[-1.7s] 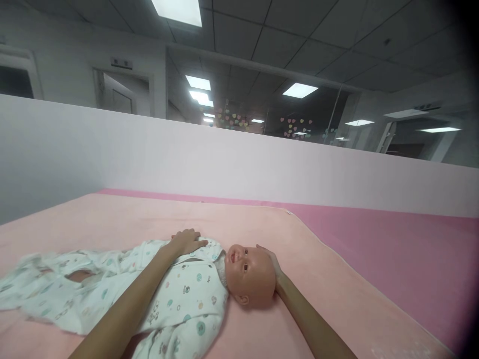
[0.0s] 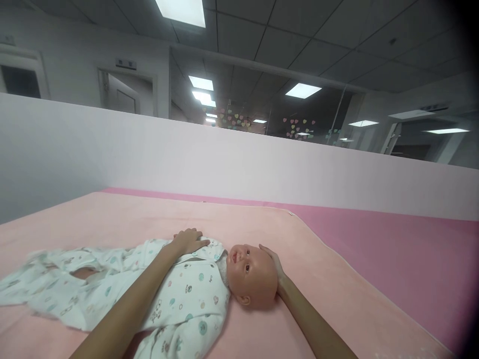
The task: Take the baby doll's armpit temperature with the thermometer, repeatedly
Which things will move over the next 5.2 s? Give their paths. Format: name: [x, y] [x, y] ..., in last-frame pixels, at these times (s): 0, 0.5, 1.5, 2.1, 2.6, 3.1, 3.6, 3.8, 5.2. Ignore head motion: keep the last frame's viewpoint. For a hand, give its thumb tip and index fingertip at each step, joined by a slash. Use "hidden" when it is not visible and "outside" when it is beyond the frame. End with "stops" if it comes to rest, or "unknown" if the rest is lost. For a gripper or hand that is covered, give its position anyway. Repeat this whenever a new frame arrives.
glass thermometer with blue end: hidden hidden hidden hidden hidden hidden hidden [205, 240] [182, 255]
left hand: [210, 241]/[202, 241] [209, 241]/[202, 242] [210, 240]/[203, 239] [199, 271]/[212, 251] [205, 239]/[207, 244] [202, 239]/[206, 243] [195, 240]/[203, 240] [194, 244]/[201, 245] [160, 257]/[159, 244]

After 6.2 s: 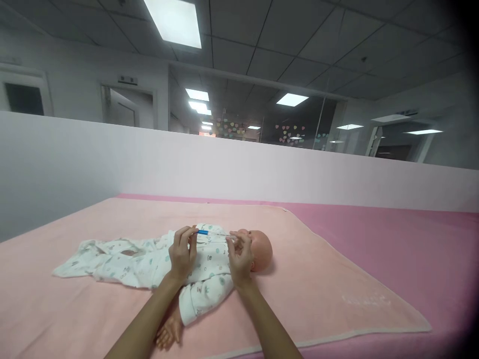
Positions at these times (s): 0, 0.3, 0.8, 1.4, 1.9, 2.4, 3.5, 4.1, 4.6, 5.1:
glass thermometer with blue end: [213, 234] [215, 234] [218, 234] [218, 235] [218, 235] [218, 234] [301, 258] [290, 283] stops
left hand: [194, 236]/[197, 230] [196, 237]/[200, 230] [198, 238]/[202, 230] [199, 238]/[203, 231] [198, 238]/[203, 231] [199, 239]/[203, 231] [208, 242]/[212, 235] [208, 244]/[213, 234] [209, 244]/[215, 236] [210, 244]/[214, 243]
right hand: [230, 240]/[233, 235] [232, 240]/[235, 234] [238, 240]/[238, 230] [237, 240]/[238, 230] [237, 241]/[238, 231] [236, 241]/[238, 231] [311, 270]/[310, 265] [301, 295]/[297, 298] [257, 249]/[252, 249] [228, 246]/[223, 244]

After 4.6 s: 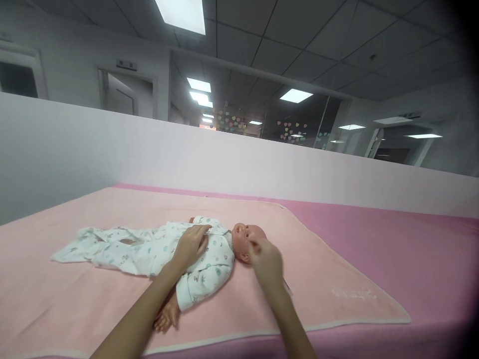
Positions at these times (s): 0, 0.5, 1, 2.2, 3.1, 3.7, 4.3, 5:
left hand: [206, 236]/[212, 229] [207, 236]/[211, 235] [224, 229]/[226, 234] [222, 231]/[226, 232] [216, 235]/[219, 235] [218, 239]/[220, 238] [218, 232]/[217, 240] [199, 231]/[199, 237]
right hand: [253, 243]/[248, 243] [225, 239]/[220, 236] [223, 240]/[216, 240] [223, 237]/[216, 234] [224, 238]/[216, 233] [225, 238]/[218, 237] [223, 239]/[216, 237] [222, 240]/[215, 235]

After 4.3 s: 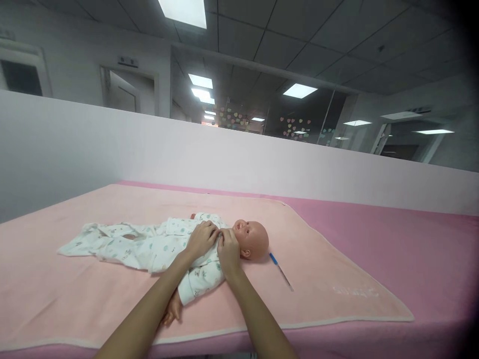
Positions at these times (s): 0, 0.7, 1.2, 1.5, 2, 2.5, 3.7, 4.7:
left hand: [219, 229]/[218, 236] [200, 227]/[200, 233] [201, 228]/[202, 234] [203, 227]/[207, 227] [204, 232]/[208, 229] [202, 230]/[208, 227] [201, 230]/[207, 231] [204, 232]/[203, 235]
right hand: [224, 236]/[217, 233] [223, 236]/[216, 232] [206, 233]/[203, 231] [207, 233]/[205, 232] stops

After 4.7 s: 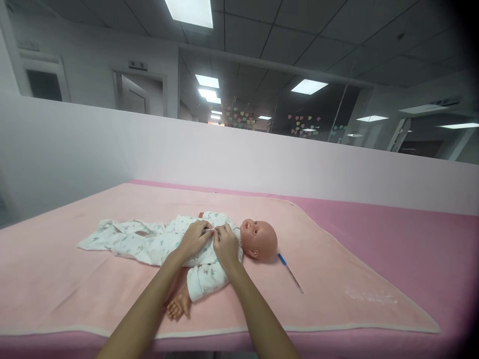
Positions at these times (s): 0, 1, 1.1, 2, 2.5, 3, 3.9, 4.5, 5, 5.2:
left hand: [212, 229]/[211, 233] [211, 228]/[212, 233] [210, 228]/[212, 231] [189, 217]/[194, 226] [188, 215]/[194, 227] [193, 215]/[198, 225] [195, 231]/[200, 229] [194, 228]/[199, 227] [194, 236]/[201, 230] [194, 236]/[199, 230]
right hand: [218, 230]/[215, 232] [214, 233]/[215, 232] [214, 233]/[215, 232] [213, 232]/[208, 232] [195, 235]/[195, 233] [198, 234]/[196, 233] [198, 237]/[198, 235] [198, 234]/[198, 232] stops

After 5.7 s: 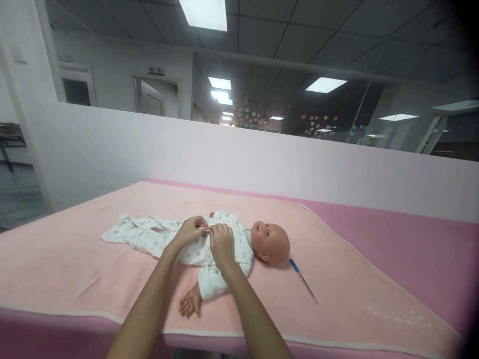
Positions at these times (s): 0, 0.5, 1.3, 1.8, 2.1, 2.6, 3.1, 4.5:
glass thermometer with blue end: [304, 280] [304, 280] [304, 280] [304, 280] [304, 280] [304, 280] [303, 276] [224, 213]
left hand: [205, 231]/[207, 229] [206, 229]/[209, 232] [205, 228]/[208, 226] [198, 227]/[204, 224] [192, 223]/[199, 220] [219, 225]/[224, 226] [222, 227]/[226, 228] [211, 216]/[210, 205]
right hand: [211, 231]/[208, 231] [213, 232]/[210, 230] [208, 233]/[207, 233] [215, 230]/[209, 227] [251, 231]/[239, 229] [267, 236]/[256, 239] [311, 285]/[314, 286] [241, 219]/[238, 220]

